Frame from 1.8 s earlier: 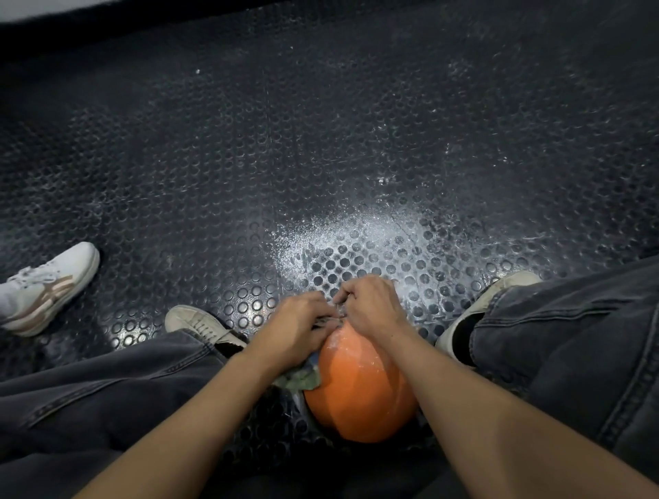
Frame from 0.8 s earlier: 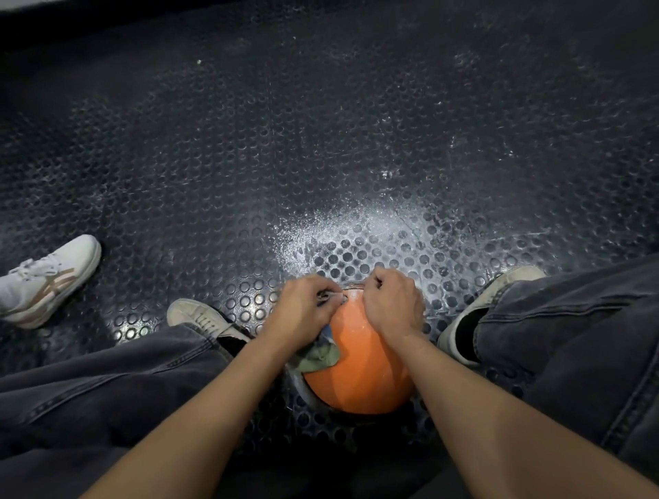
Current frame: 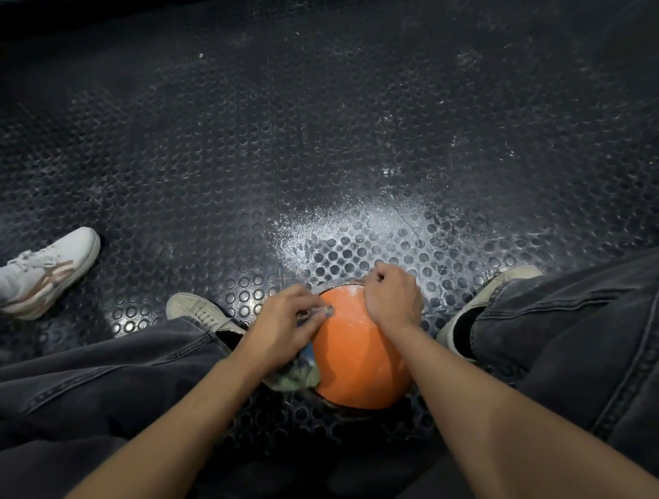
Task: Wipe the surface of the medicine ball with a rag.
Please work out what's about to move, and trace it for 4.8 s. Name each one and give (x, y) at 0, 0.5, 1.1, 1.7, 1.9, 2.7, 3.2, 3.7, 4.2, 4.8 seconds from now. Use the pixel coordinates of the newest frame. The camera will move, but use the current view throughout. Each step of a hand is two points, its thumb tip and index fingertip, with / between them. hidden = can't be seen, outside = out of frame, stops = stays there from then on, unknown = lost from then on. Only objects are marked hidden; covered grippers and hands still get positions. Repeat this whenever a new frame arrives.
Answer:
orange and black medicine ball: (359, 348) (356, 345) (354, 347) (342, 349) (336, 347) (335, 346) (333, 350) stops
green and blue rag: (300, 368) (314, 353) (311, 370) (295, 380) (287, 349) (289, 363) (290, 352) (282, 366) (295, 346) (282, 344)
left hand: (327, 310)/(330, 302) (337, 294)/(337, 295) (350, 314)/(348, 314) (332, 318)/(333, 319) (308, 290)/(308, 292) (342, 321)/(337, 323) (337, 308)/(335, 309) (339, 329)/(336, 331) (337, 295)/(333, 296) (323, 294)/(325, 292)
right hand: (376, 270)/(371, 288) (377, 271)/(370, 289) (370, 277)/(365, 292) (353, 280)/(348, 294) (354, 281)/(343, 280) (358, 276)/(343, 279) (355, 279)/(341, 283) (353, 279)/(337, 283) (357, 282)/(340, 281) (353, 285)/(334, 286)

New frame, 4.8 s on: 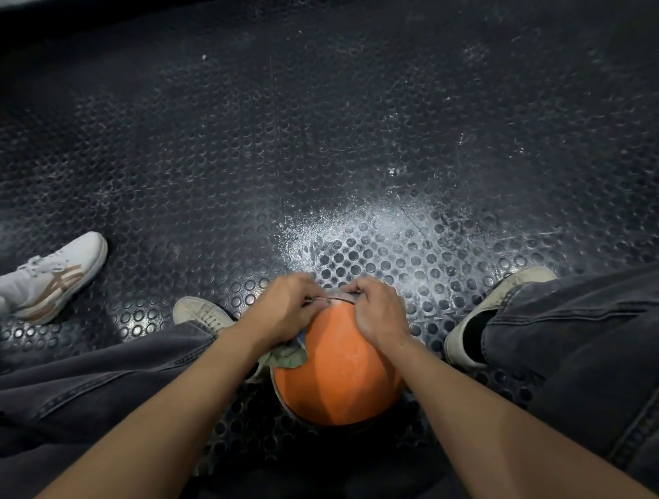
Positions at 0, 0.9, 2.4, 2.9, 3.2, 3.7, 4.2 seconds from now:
orange and black medicine ball: (339, 357) (336, 359) (339, 348) (341, 370) (351, 369) (358, 369) (358, 371)
green and blue rag: (288, 351) (284, 341) (313, 385) (273, 371) (308, 368) (278, 378) (304, 367)
left hand: (329, 300)/(331, 297) (325, 294)/(326, 292) (362, 344)/(356, 345) (313, 320)/(317, 317) (340, 318)/(342, 314) (327, 332)/(330, 328) (346, 322)/(348, 316)
right hand: (359, 289)/(340, 290) (358, 291)/(341, 292) (358, 284)/(338, 284) (344, 287)/(337, 292) (351, 284)/(338, 290) (358, 286)/(346, 294) (360, 287)/(347, 298)

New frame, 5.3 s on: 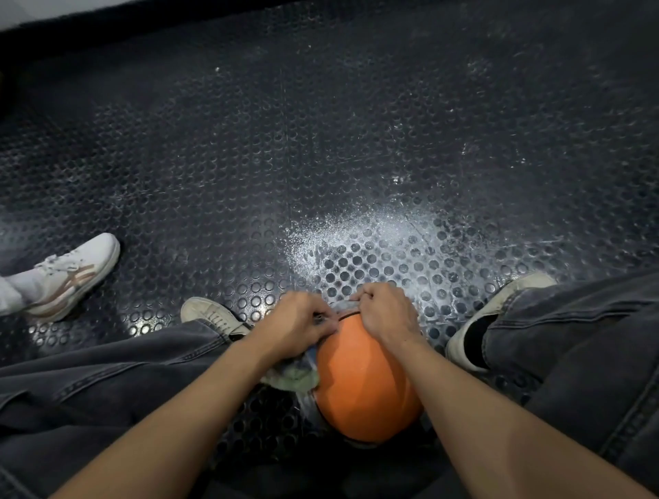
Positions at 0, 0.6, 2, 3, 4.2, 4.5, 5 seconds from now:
orange and black medicine ball: (360, 374) (368, 359) (368, 319) (371, 286) (374, 313) (386, 322) (386, 344)
green and blue rag: (297, 370) (328, 341) (325, 342) (355, 302) (344, 310) (343, 351) (344, 340)
left hand: (338, 324)/(337, 320) (359, 291)/(355, 291) (348, 294)/(351, 282) (366, 293)/(369, 287) (361, 252)/(356, 258) (380, 301)/(370, 307) (380, 291)/(371, 293)
right hand: (365, 290)/(351, 299) (369, 290)/(360, 290) (381, 252)/(379, 253) (374, 239)/(375, 227) (396, 260)/(392, 261) (394, 268)/(386, 268) (397, 270)/(390, 275)

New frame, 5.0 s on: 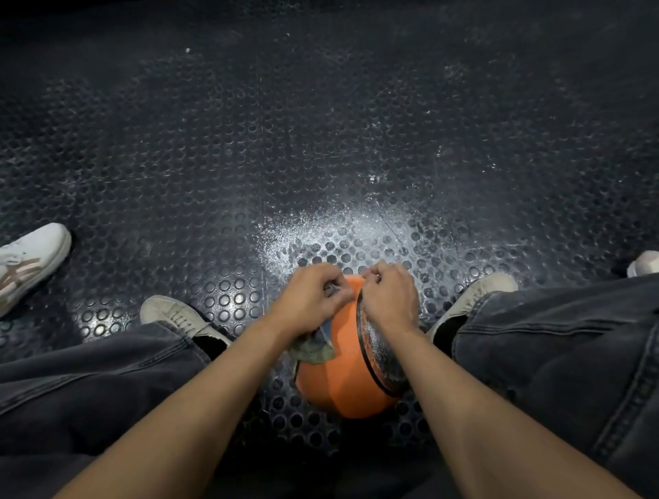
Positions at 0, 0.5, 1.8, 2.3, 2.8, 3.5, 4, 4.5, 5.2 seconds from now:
orange and black medicine ball: (357, 346) (355, 356) (342, 316) (345, 315) (347, 314) (347, 316) (343, 318) (347, 319) (342, 315)
green and blue rag: (315, 344) (310, 339) (296, 314) (312, 333) (309, 348) (312, 350) (322, 331) (319, 343) (306, 355)
left hand: (353, 293)/(344, 295) (325, 301)/(314, 285) (281, 269)/(277, 260) (320, 326)/(322, 313) (319, 300)/(318, 292) (325, 295)/(326, 289) (337, 322)/(340, 315) (345, 296)/(344, 289) (342, 302)/(341, 296)
right hand: (370, 271)/(364, 276) (395, 292)/(396, 307) (346, 264)/(337, 253) (353, 250)/(348, 250) (349, 254)/(347, 257) (361, 253)/(360, 254) (357, 255)/(357, 258) (364, 254)/(354, 260) (362, 255)/(356, 251)

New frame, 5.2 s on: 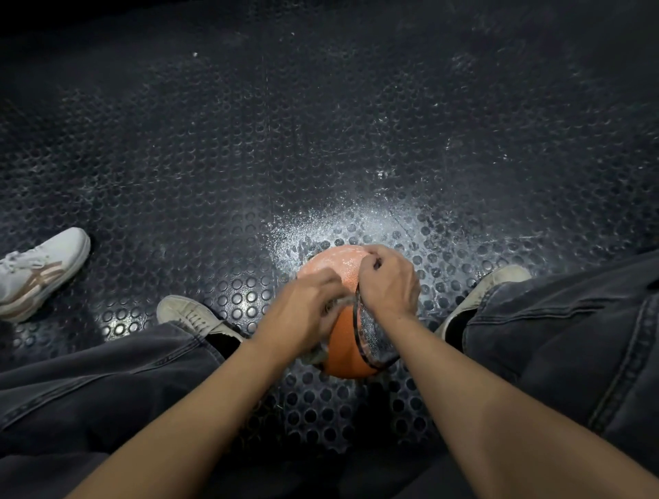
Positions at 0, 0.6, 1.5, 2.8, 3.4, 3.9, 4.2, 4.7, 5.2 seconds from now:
green and blue rag: (317, 350) (323, 336) (316, 352) (311, 364) (309, 352) (314, 362) (313, 360) (313, 335) (312, 339)
left hand: (351, 297)/(351, 292) (352, 285)/(351, 281) (359, 296)/(355, 293) (329, 305)/(328, 298) (324, 300)/(324, 292) (330, 312)/(331, 302) (329, 305)/(331, 295) (319, 274)/(315, 271) (326, 276)/(321, 272)
right hand: (371, 250)/(365, 246) (368, 252)/(359, 248) (369, 250)/(360, 255) (364, 257)/(362, 262) (367, 259)/(367, 269) stops

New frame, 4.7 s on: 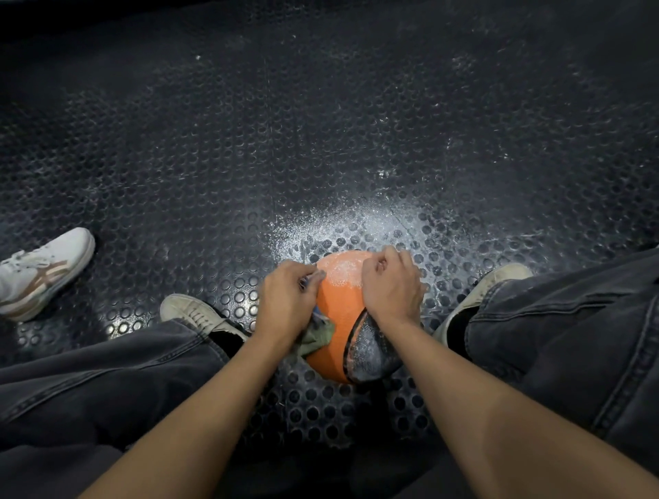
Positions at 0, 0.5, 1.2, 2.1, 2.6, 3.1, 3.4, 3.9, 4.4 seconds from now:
green and blue rag: (315, 330) (314, 334) (323, 347) (326, 332) (320, 347) (325, 340) (299, 347) (319, 350) (316, 358)
left hand: (321, 270)/(317, 267) (328, 273)/(323, 269) (341, 287)/(339, 279) (359, 282)/(360, 277) (360, 294)/(357, 290) (356, 286)/(354, 283) (332, 295)/(331, 290) (340, 295)/(338, 289) (326, 299)/(322, 295)
right hand: (371, 257)/(373, 266) (370, 257)/(371, 267) (370, 255)/(366, 267) (384, 256)/(373, 261) (381, 258)/(364, 255) (376, 254)/(362, 256) (374, 255)/(359, 258) (392, 258)/(381, 265) (357, 252)/(353, 261)

